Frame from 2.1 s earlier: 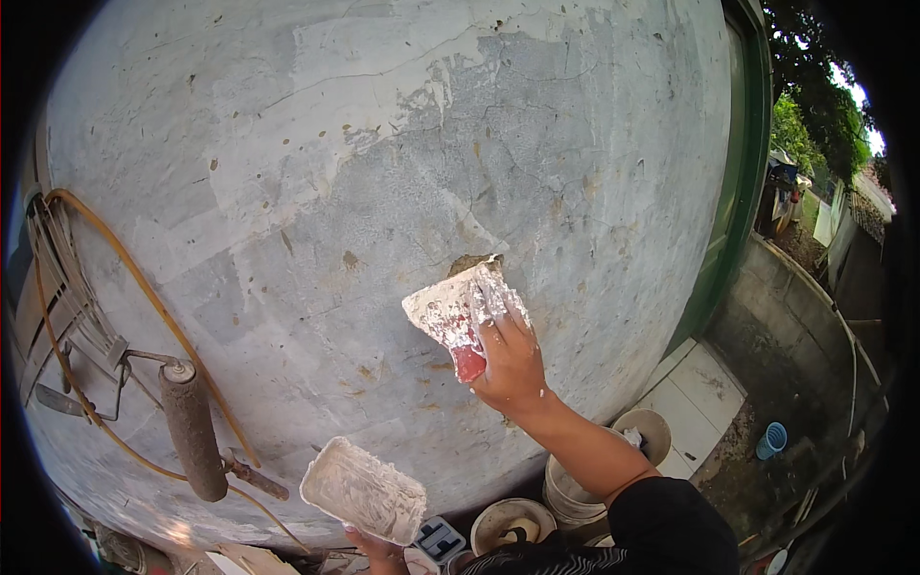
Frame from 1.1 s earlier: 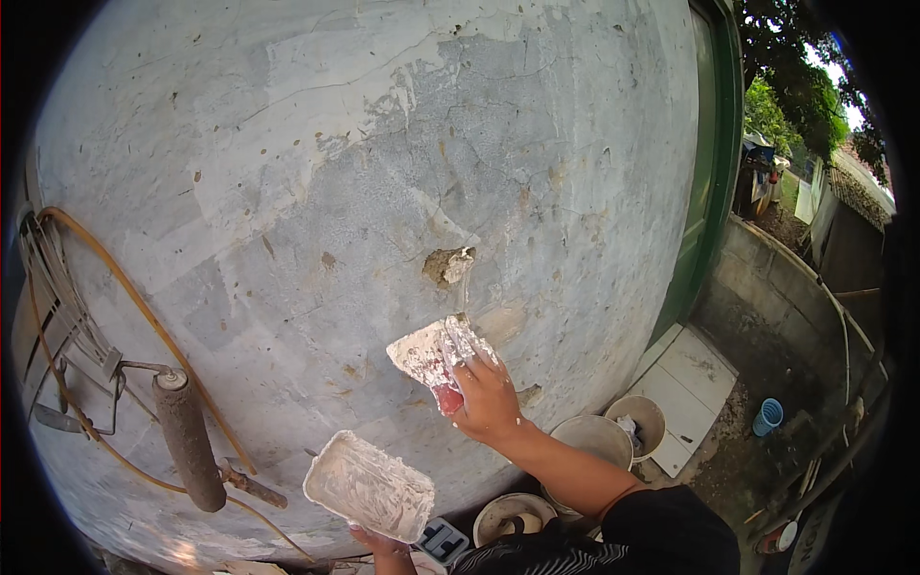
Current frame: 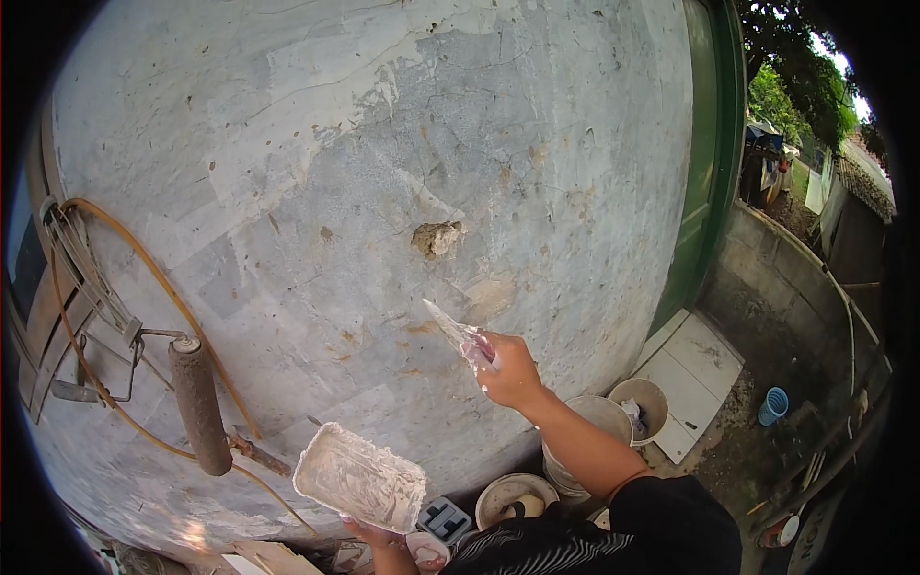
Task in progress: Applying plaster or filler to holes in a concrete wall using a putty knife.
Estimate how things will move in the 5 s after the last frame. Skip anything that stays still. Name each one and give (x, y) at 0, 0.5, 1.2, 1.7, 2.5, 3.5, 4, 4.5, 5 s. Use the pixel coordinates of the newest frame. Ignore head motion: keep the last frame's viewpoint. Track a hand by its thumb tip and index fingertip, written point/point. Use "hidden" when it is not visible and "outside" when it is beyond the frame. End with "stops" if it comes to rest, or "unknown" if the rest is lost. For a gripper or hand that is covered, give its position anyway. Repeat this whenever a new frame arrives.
red plaster-covered putty knife: (463, 335) (475, 206) (565, 271) (574, 209) (568, 219) (540, 201) (548, 197) (543, 191) (562, 195)
left hand: (340, 517)/(346, 467) (331, 531)/(333, 484) (336, 526)/(344, 481) (332, 530)/(339, 485) (332, 525)/(342, 482) (336, 516)/(349, 478) (337, 512)/(351, 474) stops
right hand: (472, 355)/(468, 338) (486, 217)/(489, 210) (571, 276)/(573, 272) (567, 238)/(568, 220) (579, 233)/(588, 201) (554, 215)/(557, 191) (560, 207)/(562, 181) (558, 203)/(562, 172) (568, 199)/(567, 183)

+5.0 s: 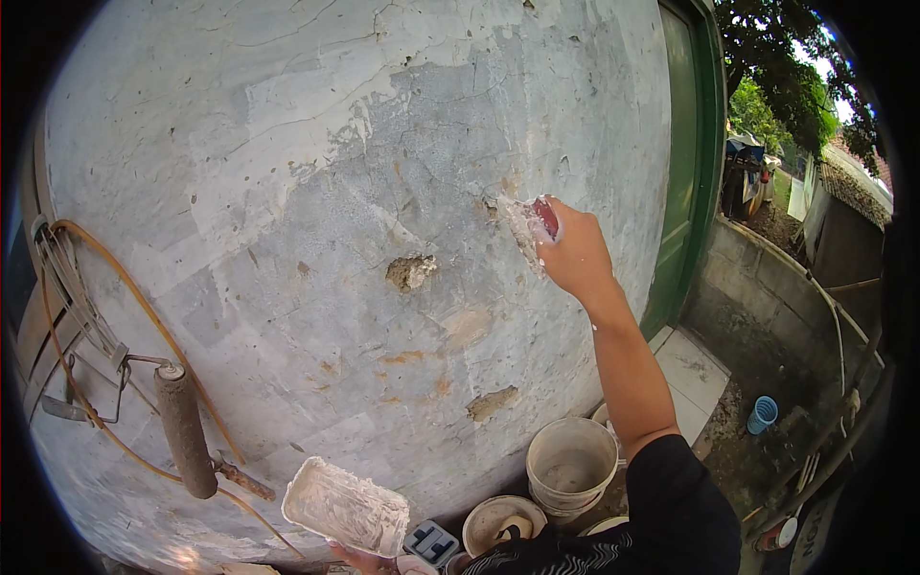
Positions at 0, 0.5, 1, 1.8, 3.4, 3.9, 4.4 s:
red plaster-covered putty knife: (529, 226) (529, 223) (520, 225) (522, 213) (549, 211) (528, 219) (541, 213)
rectangular plastic tub of filler: (346, 507) (354, 505) (376, 497) (379, 500) (382, 500) stops
left hand: (322, 537)/(337, 498) (334, 531)/(348, 490) (357, 532)/(362, 490) (365, 535)/(364, 495) (368, 534)/(367, 495) unknown
right hand: (535, 230)/(534, 213) (537, 224)/(538, 211) (535, 226)/(531, 203) (533, 213)/(541, 184) (555, 205)/(560, 184) (544, 211)/(550, 190) (545, 211)/(551, 187)

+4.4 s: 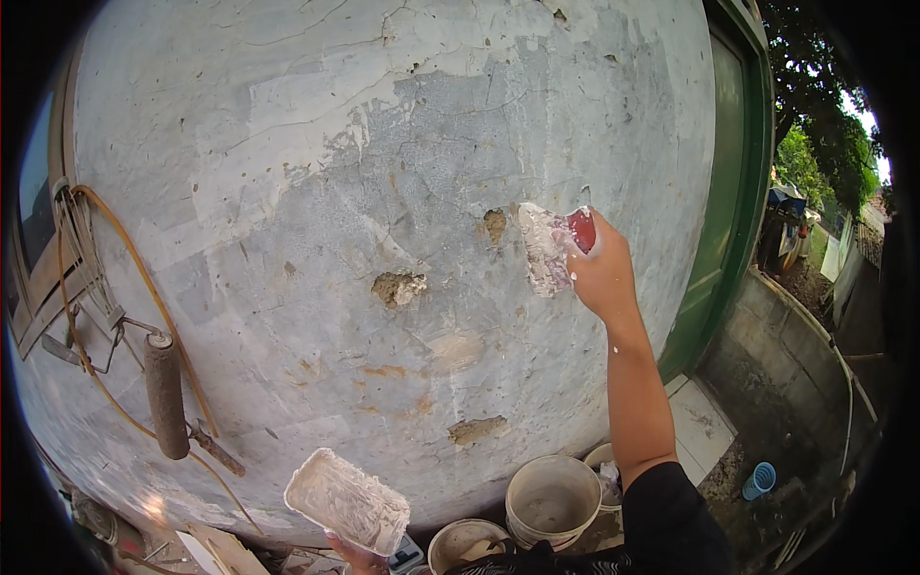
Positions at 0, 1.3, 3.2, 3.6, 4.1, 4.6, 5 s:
red plaster-covered putty knife: (553, 246) (478, 361) (286, 521) (294, 549) (289, 537) (303, 542) (305, 540)
rectangular plastic tub of filler: (346, 502) (299, 516) (235, 525) (240, 519) (239, 520) (243, 518) (246, 517)
left hand: (323, 532)/(338, 492) (271, 544)/(290, 500) (229, 569)/(241, 517) (229, 551)/(246, 513) (232, 554)/(251, 515) (238, 556)/(250, 517) (255, 561)/(246, 514)
right hand: (558, 244)/(569, 219) (494, 351)/(495, 348) (298, 532)/(299, 531) (305, 562)/(303, 556) (299, 547)/(298, 549) (312, 543)/(304, 537) (320, 535)/(312, 528)

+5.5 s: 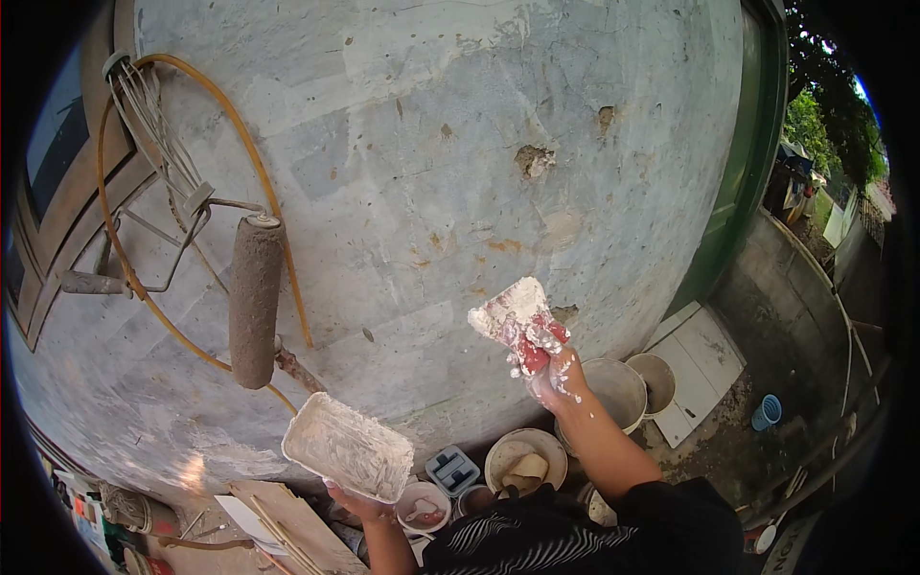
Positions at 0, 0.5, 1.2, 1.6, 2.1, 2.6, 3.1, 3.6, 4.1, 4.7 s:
red plaster-covered putty knife: (519, 321) (580, 184) (524, 187) (494, 221) (555, 211) (525, 175) (512, 234) (543, 183) (519, 242) (510, 249)
rectangular plastic tub of filler: (348, 447) (345, 446) (354, 437) (371, 423) (363, 427) (370, 429) (369, 433) (369, 437) (381, 413) (375, 433)
left hand: (323, 480)/(334, 434) (318, 478)/(328, 434) (326, 465)/(342, 427) (340, 448)/(360, 414) (334, 452)/(352, 421) (345, 452)/(365, 425) unknown
right hand: (537, 330)/(526, 319) (575, 203)/(585, 190) (526, 225)/(533, 201) (501, 253)/(511, 228) (555, 244)/(562, 212) (522, 212)/(531, 199) (508, 262)/(519, 258) (542, 222)/(545, 206) (535, 270)/(536, 262) (511, 286)/(510, 273)

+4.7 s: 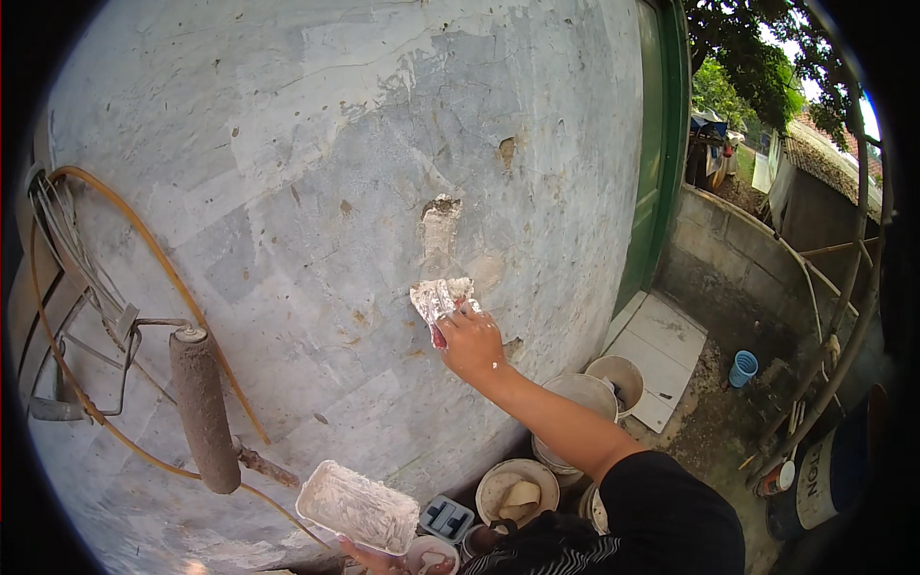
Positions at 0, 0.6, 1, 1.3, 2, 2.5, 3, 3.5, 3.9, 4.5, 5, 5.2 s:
red plaster-covered putty knife: (441, 303) (454, 421) (409, 495) (404, 499) (411, 507) (405, 490) (411, 497) (418, 503) (405, 499) (411, 486) (407, 512) (408, 491)
rectangular plastic tub of filler: (358, 507) (360, 509) (362, 524) (359, 528) (340, 536) (349, 529) (349, 537) (348, 546) (345, 544) (336, 541) stops
left hand: (336, 536)/(347, 502) (346, 554)/(349, 498) (367, 572)/(353, 516) (367, 571)/(344, 524) outside/(331, 528) outside/(342, 520) outside/(343, 530) outside/(335, 545) outside/(324, 548) unknown
right hand: (451, 339)/(447, 327) (467, 434)/(458, 423) (437, 499)/(426, 488) (430, 505)/(418, 493) (430, 517)/(424, 514) (427, 494)/(421, 484) (430, 509)/(421, 498) (441, 513)/(433, 504) (428, 509)/(417, 493) (432, 499)/(423, 492) (427, 523)/(415, 518) (424, 504)/(410, 497)

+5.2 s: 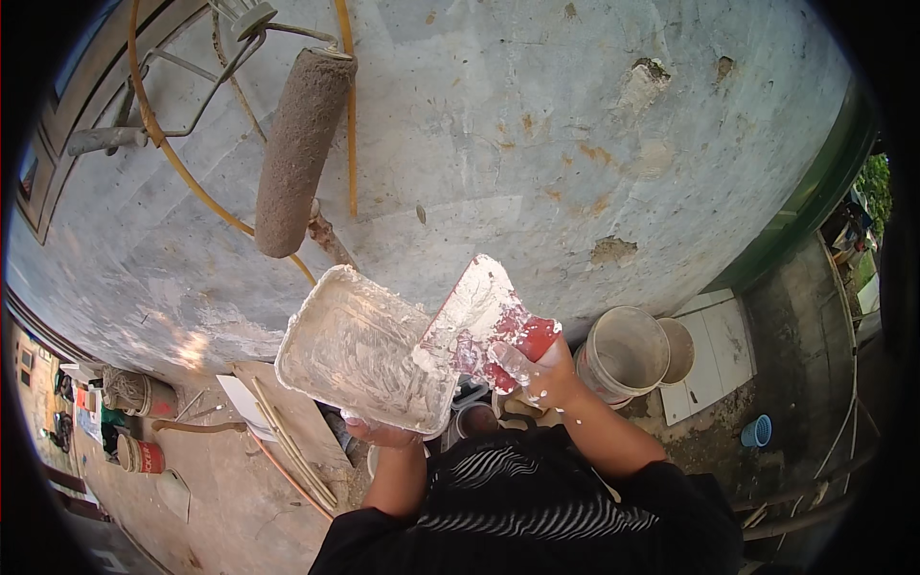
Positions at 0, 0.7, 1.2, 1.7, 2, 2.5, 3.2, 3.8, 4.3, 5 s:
red plaster-covered putty knife: (483, 328) (484, 325) (485, 335) (485, 330) (484, 335) (519, 349) (670, 243) (657, 119) (593, 97) (611, 84)
rectangular plastic tub of filler: (367, 352) (381, 348) (387, 347) (395, 350) (397, 351) (438, 329) (488, 297) (466, 306) (449, 309) (458, 305)
left hand: (339, 419)/(348, 345) (350, 405)/(368, 337) (371, 410)/(381, 338) (384, 418)/(383, 339) (393, 412)/(387, 341) (429, 387)/(425, 325) (446, 323)/(469, 279) (431, 336)/(447, 283) (417, 336)/(433, 290) (425, 334)/(442, 287)
right hand: (492, 350)/(481, 335) (493, 354)/(487, 338) (497, 361)/(489, 351) (504, 355)/(500, 329) (497, 368)/(492, 346) (532, 371)/(521, 360) (681, 253)/(673, 236) (656, 151)/(665, 113) (591, 128)/(600, 101) (610, 130)/(618, 106)

